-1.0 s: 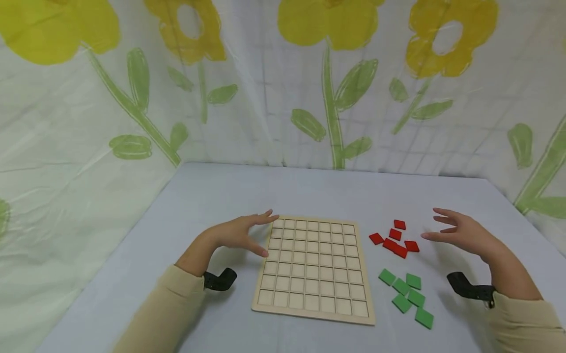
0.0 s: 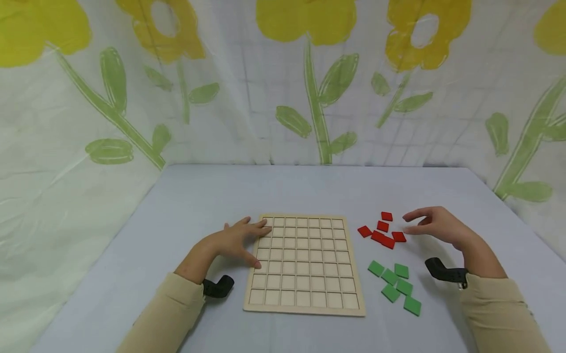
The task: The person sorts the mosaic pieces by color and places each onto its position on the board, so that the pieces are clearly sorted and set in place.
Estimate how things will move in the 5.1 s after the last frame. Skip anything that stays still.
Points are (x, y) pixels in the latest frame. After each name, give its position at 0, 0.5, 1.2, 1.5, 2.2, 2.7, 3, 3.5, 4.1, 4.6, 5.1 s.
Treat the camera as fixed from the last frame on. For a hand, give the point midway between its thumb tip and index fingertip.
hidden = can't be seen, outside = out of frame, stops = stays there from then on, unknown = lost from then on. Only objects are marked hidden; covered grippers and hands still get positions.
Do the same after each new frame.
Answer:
red square tile: (399, 236) (399, 236) (399, 236) (398, 237) (401, 233) (394, 221) (379, 217) (357, 210) (323, 210) (296, 216) (271, 227)
right hand: (399, 225) (400, 233) (397, 237) (397, 238) (399, 234) (393, 223) (380, 219) (355, 214) (321, 214) (293, 219) (268, 231)

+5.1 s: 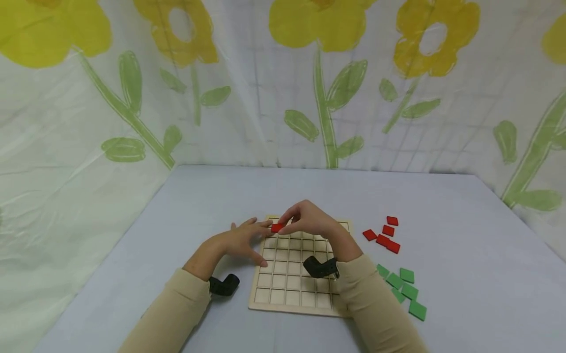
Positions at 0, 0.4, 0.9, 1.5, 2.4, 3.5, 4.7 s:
red square tile: (278, 227) (270, 236) (270, 240) stops
right hand: (275, 231) (269, 239) (267, 242) (267, 244) (294, 230) (369, 225) (390, 245)

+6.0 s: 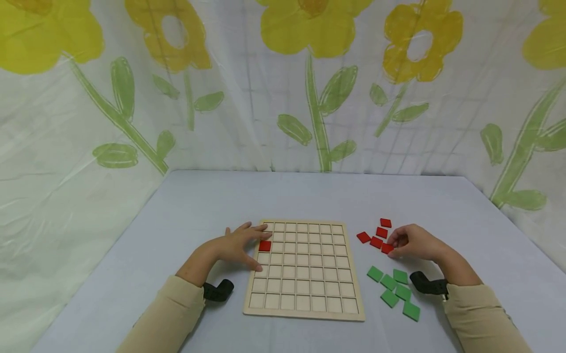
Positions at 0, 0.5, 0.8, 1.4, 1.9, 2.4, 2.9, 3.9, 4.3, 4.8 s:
red square tile: (387, 249) (389, 249) (388, 243) (370, 235) (342, 232) (310, 231) (290, 231) (278, 242) stops
right hand: (384, 252) (386, 252) (385, 246) (369, 238) (341, 234) (307, 233) (286, 233) (274, 245) stops

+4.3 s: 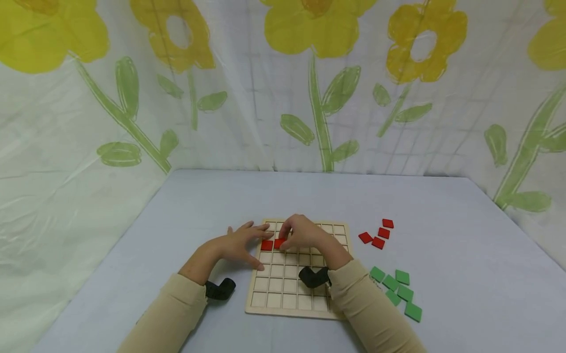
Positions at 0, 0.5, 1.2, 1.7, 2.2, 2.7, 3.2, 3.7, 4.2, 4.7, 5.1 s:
right hand: (276, 245) (275, 247) (281, 234) (309, 208) (324, 204) (359, 196) (378, 207) (385, 220) stops

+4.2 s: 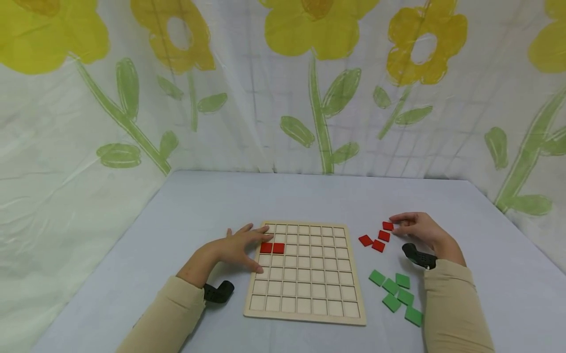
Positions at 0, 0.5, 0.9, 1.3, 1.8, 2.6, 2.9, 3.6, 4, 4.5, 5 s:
red square tile: (388, 226) (387, 225) (388, 224) (391, 221) (390, 219) (383, 215) (374, 217) (353, 219) (338, 220) (321, 230) (306, 234)
right hand: (388, 225) (386, 226) (387, 225) (388, 222) (387, 221) (380, 217) (372, 220) (351, 222) (336, 223) (319, 232) (304, 237)

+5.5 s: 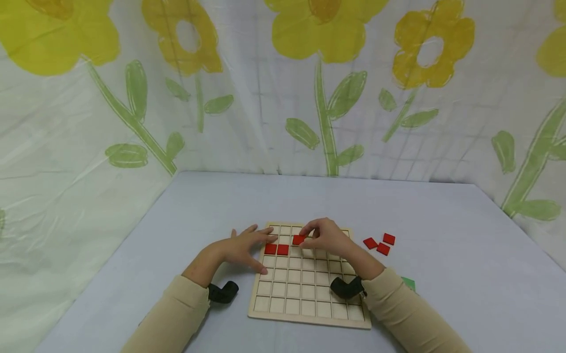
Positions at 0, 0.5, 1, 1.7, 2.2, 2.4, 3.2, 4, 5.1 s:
red square tile: (299, 240) (295, 248) stops
right hand: (296, 242) (292, 250) (292, 252) (296, 247) (325, 233) (344, 231) (382, 231) (388, 234) (387, 241)

